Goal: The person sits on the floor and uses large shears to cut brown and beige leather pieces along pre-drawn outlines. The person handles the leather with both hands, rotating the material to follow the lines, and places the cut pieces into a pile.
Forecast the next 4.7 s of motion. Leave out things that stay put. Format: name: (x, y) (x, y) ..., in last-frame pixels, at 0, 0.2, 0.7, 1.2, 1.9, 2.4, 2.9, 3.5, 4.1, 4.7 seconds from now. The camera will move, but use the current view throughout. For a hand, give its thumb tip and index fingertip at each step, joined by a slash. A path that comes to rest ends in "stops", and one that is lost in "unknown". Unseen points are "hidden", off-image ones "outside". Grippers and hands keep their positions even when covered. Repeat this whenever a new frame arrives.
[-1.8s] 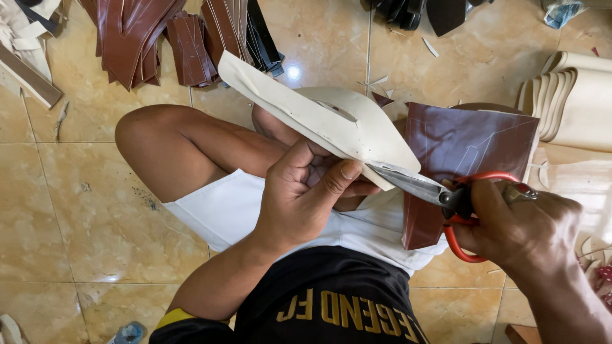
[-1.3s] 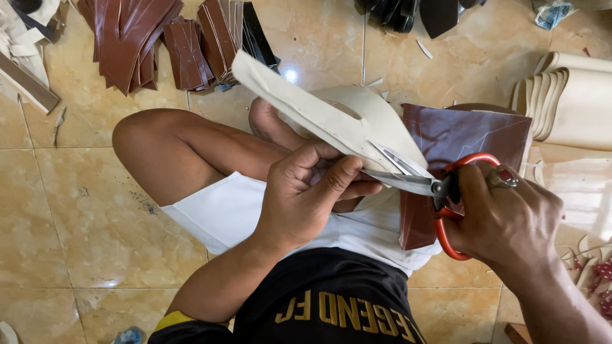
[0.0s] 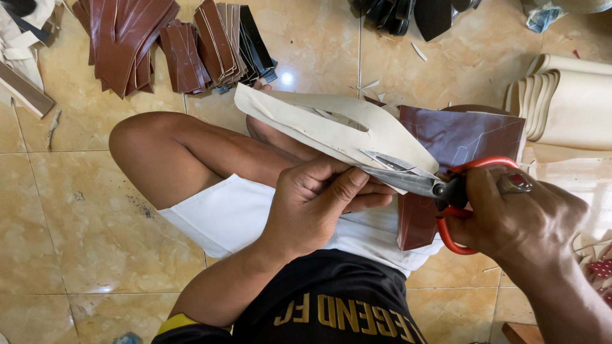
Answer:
large red-handled shears: (441, 190) (444, 191) (449, 189) (448, 191) (436, 184) (433, 180) (436, 187) (443, 189) (438, 174) (437, 177)
V-shaped leather piece with beige back: (344, 129) (346, 133) (347, 136) (352, 139) (354, 132) (358, 136) (360, 142) (371, 146) (372, 136) (365, 138)
left hand: (360, 175)/(380, 167) (362, 178)/(382, 170) (360, 182)/(386, 176) (366, 181)/(382, 170) (346, 161)/(360, 152) (362, 175)/(373, 165) (362, 177)/(377, 166) (346, 167)/(364, 160) (345, 161)/(364, 153) (343, 160)/(355, 148)
right hand: (460, 180)/(483, 186) (463, 181)/(491, 190) (464, 182)/(496, 175) (458, 187)/(492, 187) (458, 180)/(465, 173) (455, 169)/(465, 166) (453, 180)/(474, 187) (449, 189)/(489, 193) (456, 168)/(473, 156) (458, 168)/(466, 159)

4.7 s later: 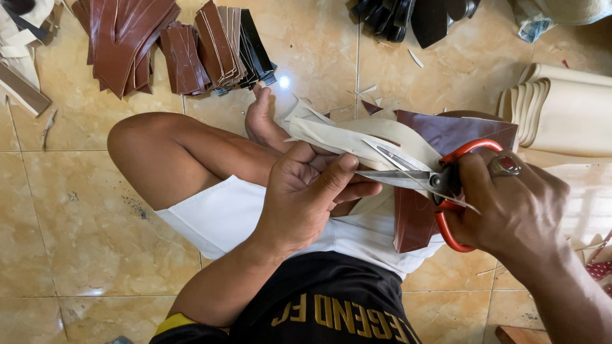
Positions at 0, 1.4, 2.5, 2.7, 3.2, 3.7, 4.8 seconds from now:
V-shaped leather piece with beige back: (368, 141) (378, 152) (379, 148) (384, 153) (382, 158) (382, 153) (381, 148)
left hand: (346, 162)/(358, 151) (356, 175)/(374, 167) (347, 163)/(356, 156) (359, 171)/(372, 166) (361, 175)/(378, 163) (358, 183)/(373, 172) (364, 186)/(374, 172)
right hand: (457, 171)/(465, 163) (464, 175)/(485, 172) (461, 176)/(471, 176) (452, 172)/(471, 168) (449, 177)/(466, 178) (452, 180)/(474, 185) (448, 165)/(466, 163)

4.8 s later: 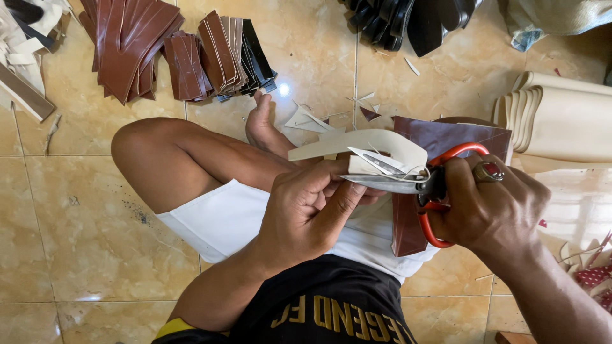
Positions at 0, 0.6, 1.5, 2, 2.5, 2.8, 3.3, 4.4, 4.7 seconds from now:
large red-handled shears: (423, 186) (419, 192) (515, 166) (405, 179) (400, 167) (464, 179) (392, 193) (417, 194) (402, 170)
V-shaped leather piece with beige back: (378, 151) (369, 160) (374, 170) (359, 189) (336, 172) (363, 180) (314, 137) (121, 61) (121, 61)
left hand: (362, 187)/(371, 174) (367, 193)/(373, 188) (320, 190)/(326, 181) unknown
right hand: (443, 169)/(459, 167) (439, 179)/(453, 188) (460, 151)/(443, 143) (372, 203)/(387, 191) (391, 186)/(389, 193) (406, 191)/(418, 189) (361, 201)/(374, 183) (392, 197)/(393, 195) (371, 189)/(377, 186)

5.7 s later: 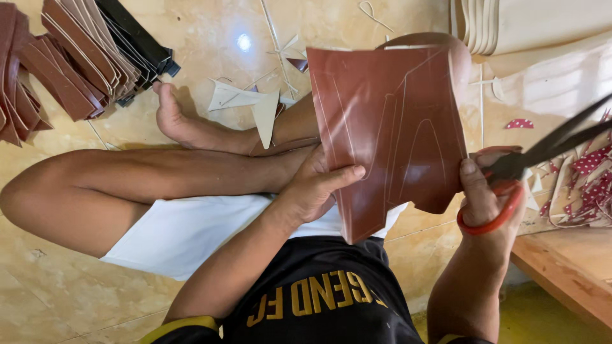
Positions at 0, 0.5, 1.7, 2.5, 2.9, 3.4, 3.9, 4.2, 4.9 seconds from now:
large red-handled shears: (514, 164) (416, 249) (392, 233) (387, 224) (393, 208) (399, 194) (415, 175) (406, 172) (375, 148)
brown leather sheet with drawn outlines: (390, 134) (385, 120) (379, 127) (381, 135) (392, 135) (395, 136) (398, 154) (364, 155) (216, 92)
left hand: (361, 172)/(364, 145) (376, 165)/(375, 142) (377, 170)/(376, 148) (370, 165)/(366, 141) (379, 174)/(378, 153) (379, 178)/(382, 160) (382, 186)/(385, 160) (357, 191)/(361, 160) (251, 156)/(245, 136)
right hand: (470, 165)/(480, 163) (408, 250)/(404, 253) (381, 241)/(385, 259) (379, 229)/(375, 245) (383, 214)/(374, 224) (389, 206)/(380, 209) (396, 181)/(385, 181) (389, 178)/(383, 196) (344, 163)/(329, 162)

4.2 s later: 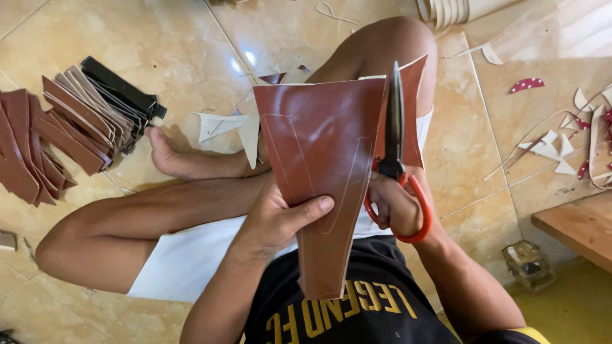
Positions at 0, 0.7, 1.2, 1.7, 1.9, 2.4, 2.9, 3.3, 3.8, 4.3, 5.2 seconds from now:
large red-handled shears: (393, 164) (320, 165) (265, 178) (276, 199) (268, 197) (260, 194) (269, 198) (259, 191) (270, 199) (252, 187) (294, 233)
brown leather sheet with drawn outlines: (323, 167) (155, 138) (131, 141) (178, 144) (149, 130) (156, 114) (117, 129) (125, 126) (106, 153) (138, 194) (196, 172)
left hand: (327, 202)/(330, 167) (200, 195)/(191, 176) (189, 194)/(189, 177) (156, 179)/(79, 136) (175, 181)/(124, 140) (195, 189)/(153, 154) (154, 190)/(85, 135) (185, 208)/(121, 152) (143, 196)/(80, 153) (124, 222)/(63, 183) (207, 261)/(173, 195)
right hand: (376, 175)/(373, 193) (292, 186)/(286, 182) (254, 205)/(263, 194) (264, 220)/(276, 228) (258, 220)/(269, 216) (247, 218)/(258, 210) (257, 215)/(272, 220) (241, 213)/(252, 206) (262, 225)/(268, 220) (245, 228)/(263, 226) (307, 270)/(314, 268)

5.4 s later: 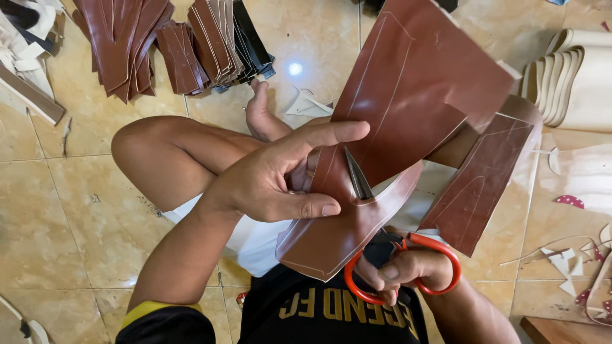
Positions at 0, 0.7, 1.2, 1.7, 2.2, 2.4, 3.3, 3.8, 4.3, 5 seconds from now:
large red-handled shears: (380, 239) (384, 200) (381, 175) (367, 180) (377, 164) (374, 177) (417, 185) (358, 185) (365, 185) (376, 174)
brown leather sheet with drawn outlines: (387, 129) (363, 115) (370, 123) (347, 134) (361, 164) (344, 183) (259, 6) (287, 92) (304, 88) (323, 73)
left hand: (334, 214)/(353, 137) (350, 193)/(338, 119) (350, 171)/(338, 106) (338, 146)/(322, 85) (356, 159)/(345, 99) (346, 162)/(349, 108) (238, 77)/(221, 54) (332, 149)/(326, 92) (345, 154)/(341, 100) (349, 152)/(338, 73)
right hand: (389, 273)/(381, 279) (358, 240)/(354, 245) (355, 196)/(352, 188) (369, 180)/(351, 191) (350, 186)/(358, 186) (357, 195)/(358, 195) (396, 190)/(397, 211) (344, 203)/(347, 188) (348, 196)/(353, 191) (349, 192)/(360, 185)

